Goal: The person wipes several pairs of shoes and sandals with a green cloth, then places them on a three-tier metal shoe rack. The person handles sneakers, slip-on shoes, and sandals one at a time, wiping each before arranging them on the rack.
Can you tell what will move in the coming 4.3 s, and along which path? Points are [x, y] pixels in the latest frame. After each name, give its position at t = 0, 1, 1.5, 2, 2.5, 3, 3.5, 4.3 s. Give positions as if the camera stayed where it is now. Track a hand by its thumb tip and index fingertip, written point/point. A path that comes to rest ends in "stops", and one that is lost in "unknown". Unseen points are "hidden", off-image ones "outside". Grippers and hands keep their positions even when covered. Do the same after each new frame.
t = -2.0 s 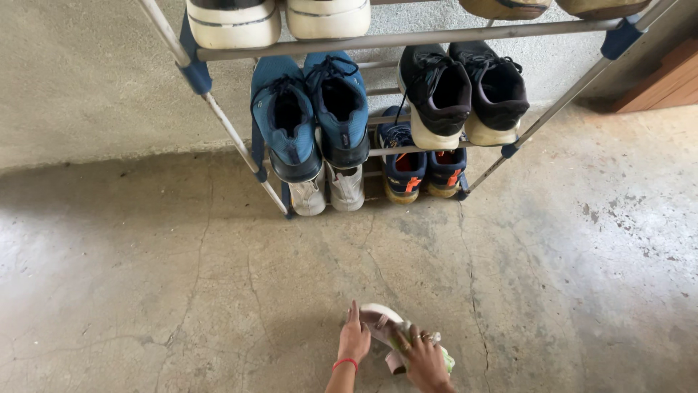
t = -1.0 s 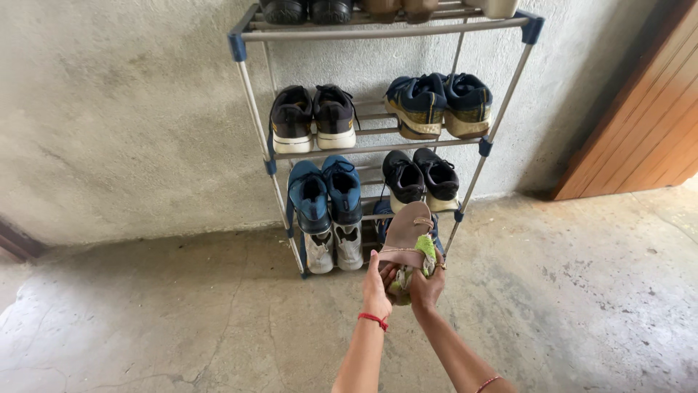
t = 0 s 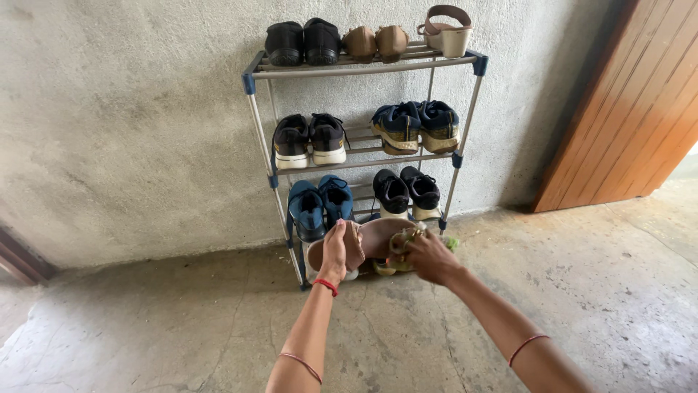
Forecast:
pink-brown wedge sandal: [365, 241] [354, 222] [354, 211] [340, 209] [336, 208] [355, 227] stops
green cloth: [412, 243] [435, 191] [388, 202] [378, 220] [397, 224] [363, 199] [366, 219] [370, 201]
left hand: [341, 219]/[355, 226] [327, 196]/[342, 202] [321, 190]/[337, 196] [302, 189]/[321, 193] [298, 190]/[316, 190] [334, 190]/[356, 200] [310, 190]/[356, 194] [328, 190]/[365, 203]
right hand: [407, 256]/[391, 260] [438, 207]/[420, 196] [373, 224]/[366, 191] [380, 232]/[367, 222] [403, 229]/[391, 218] [369, 202]/[352, 187] [372, 237]/[353, 220] [384, 216]/[363, 207]

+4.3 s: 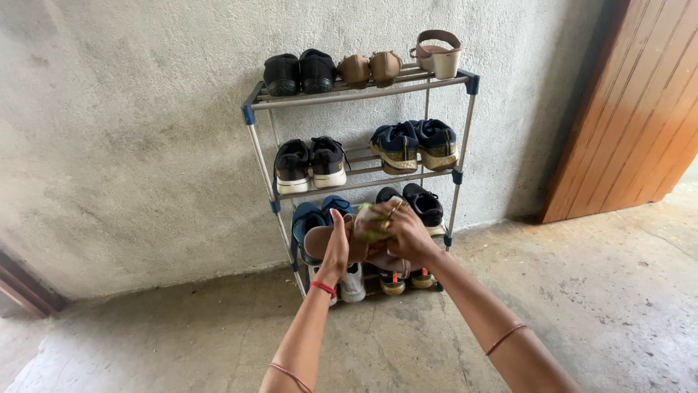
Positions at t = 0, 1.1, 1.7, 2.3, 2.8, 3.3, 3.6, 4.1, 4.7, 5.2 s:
pink-brown wedge sandal: [356, 247] [350, 235] [341, 253] [381, 252] [357, 228] [329, 230] [349, 239] [348, 226] [328, 229] [347, 264]
green cloth: [373, 223] [390, 235] [379, 294] [399, 226] [374, 271] [398, 283] [404, 204] [380, 259] [376, 289] [388, 229]
left hand: [331, 214]/[369, 225] [333, 212]/[345, 214] [380, 224]/[376, 234] [371, 254]/[364, 241] [344, 234]/[337, 231] [294, 232]/[305, 219] [316, 234]/[335, 219] [314, 226]/[323, 210] [297, 233]/[301, 227] [331, 256]/[335, 246]
right hand: [387, 238]/[365, 229] [379, 256]/[368, 248] [360, 261]/[376, 237] [397, 244]/[383, 220] [376, 267]/[365, 245] [401, 279]/[388, 269] [413, 202]/[413, 171] [379, 255]/[373, 227] [373, 308]/[357, 303] [401, 236]/[383, 228]

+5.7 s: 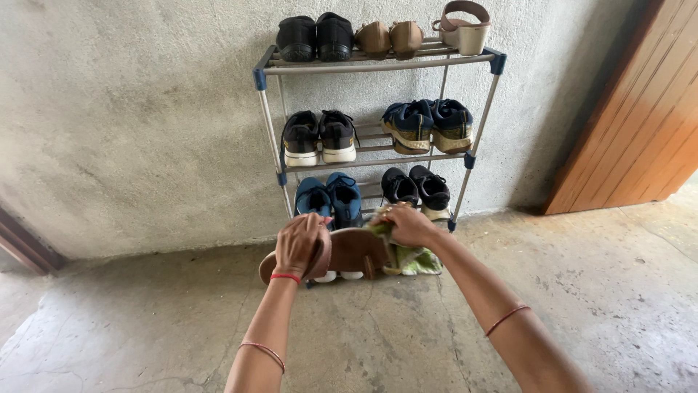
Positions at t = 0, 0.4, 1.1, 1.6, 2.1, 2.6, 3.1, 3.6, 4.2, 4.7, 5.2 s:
pink-brown wedge sandal: [333, 252] [344, 255] [407, 151] [468, 6] outside [432, 1] [427, 13] stops
green cloth: [406, 249] [410, 282] [438, 221] [476, 92] [452, 68] [453, 73] [374, 70] [351, 84] [392, 78] [415, 71] [395, 78]
black slip-on shoe: [297, 38] [297, 38] [297, 38] [297, 38] [297, 38] [297, 38] [295, 34] [288, 33] [274, 26] stops
black slip-on shoe: [334, 37] [334, 37] [334, 37] [334, 37] [334, 37] [334, 37] [332, 32] [320, 34] stops
tan flat shoe: [372, 39] [372, 39] [372, 39] [372, 39] [369, 22] [368, 23] [368, 23] [368, 23] [361, 28] [366, 40] [358, 37]
tan flat shoe: [406, 39] [406, 39] [406, 39] [406, 39] [406, 39] [406, 39] [406, 39] [406, 39] [413, 30] [393, 26] [408, 32]
left hand: [323, 219]/[317, 222] [320, 233]/[315, 232] [393, 152]/[375, 142] [375, 67]/[363, 33] [389, 48]/[382, 14] [379, 30]/[370, 3] [308, 32]/[289, 12] [296, 41]/[283, 20] [292, 40]/[275, 16] [296, 43]/[279, 23] [294, 44]/[278, 24]
right hand: [397, 227]/[374, 226] [393, 255]/[397, 252] [426, 189]/[440, 169] [477, 26]/[503, 27] [435, 17]/[463, 11] [423, 30]/[445, 16] [344, 44]/outside [320, 59]/[335, 22] [374, 43]/[378, 24] [378, 36]/[401, 4] [370, 49]/[378, 31]

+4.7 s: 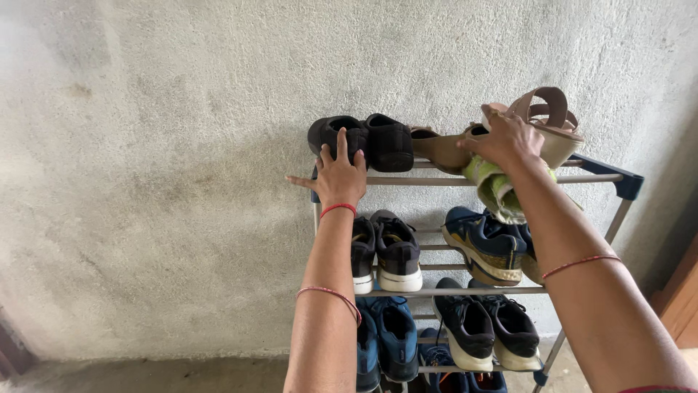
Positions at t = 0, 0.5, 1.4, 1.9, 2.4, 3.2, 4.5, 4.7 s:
pink-brown wedge sandal: [542, 129] [542, 129] [542, 129] [520, 127] [516, 129] [512, 131] [528, 129] [529, 131]
green cloth: [502, 190] [472, 194] [509, 202] [572, 187] [546, 204] [548, 195] [587, 188] [599, 193]
tan flat shoe: [477, 139] [498, 147] [469, 150] stops
pink-brown wedge sandal: [567, 119] [567, 119] [567, 119] [567, 119] [567, 119] [567, 119] [548, 128] [560, 131]
left hand: [359, 153]/[341, 129] [357, 153]/[340, 130] [358, 153]/[342, 130] [353, 152]/[337, 130] [350, 154]/[333, 132] [500, 149]/[518, 108] [549, 148]/[521, 108] [550, 147]/[518, 105]
right hand: [456, 147]/[484, 115] [444, 160]/[452, 140] [485, 166]/[493, 141] [522, 148]/[557, 111] [522, 150]/[552, 137] [523, 131]/[539, 137] [543, 155]/[560, 136] [564, 154]/[580, 140]

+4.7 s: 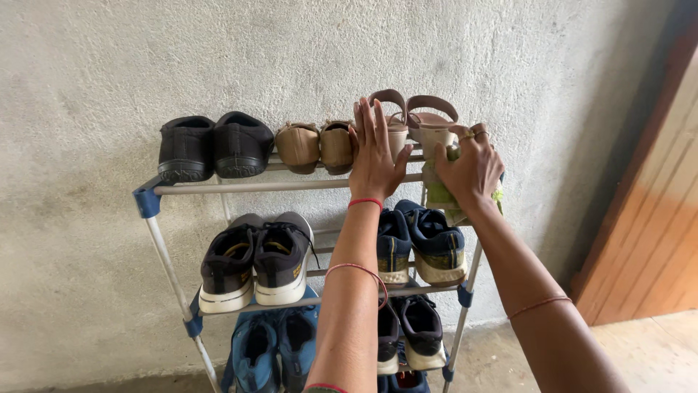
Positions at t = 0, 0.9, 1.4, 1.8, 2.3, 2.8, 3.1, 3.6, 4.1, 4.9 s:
green cloth: [453, 191] [342, 368] [248, 358] [220, 341] [220, 358] stops
left hand: [416, 142]/[377, 99] outside/[266, 354] [199, 391]/[192, 363] [225, 389]/[223, 361] [220, 386]/[221, 365] [243, 286]/[235, 253] [279, 231]/[268, 182] [401, 247]/[388, 179] [320, 309]/[310, 254] outside/[316, 342]
right hand: [440, 147]/[454, 132] [355, 355]/[350, 335] [263, 355]/[263, 353] [234, 363]/[231, 353] [242, 362]/[235, 345] [291, 258]/[296, 222] [302, 214]/[320, 162] [420, 209]/[442, 159] [366, 271]/[388, 230] [362, 350]/[375, 313]

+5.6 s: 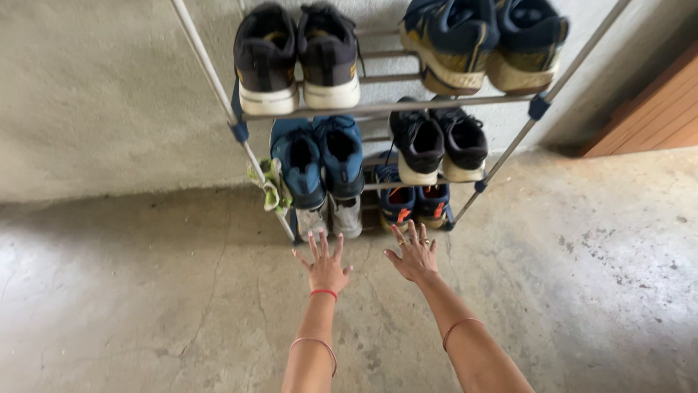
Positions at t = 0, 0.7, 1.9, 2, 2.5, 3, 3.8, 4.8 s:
left hand: [352, 269]/[342, 234] [345, 265]/[335, 234] outside outside outside outside outside outside
right hand: [385, 253]/[394, 225] [365, 242]/[367, 219] outside outside outside outside outside outside

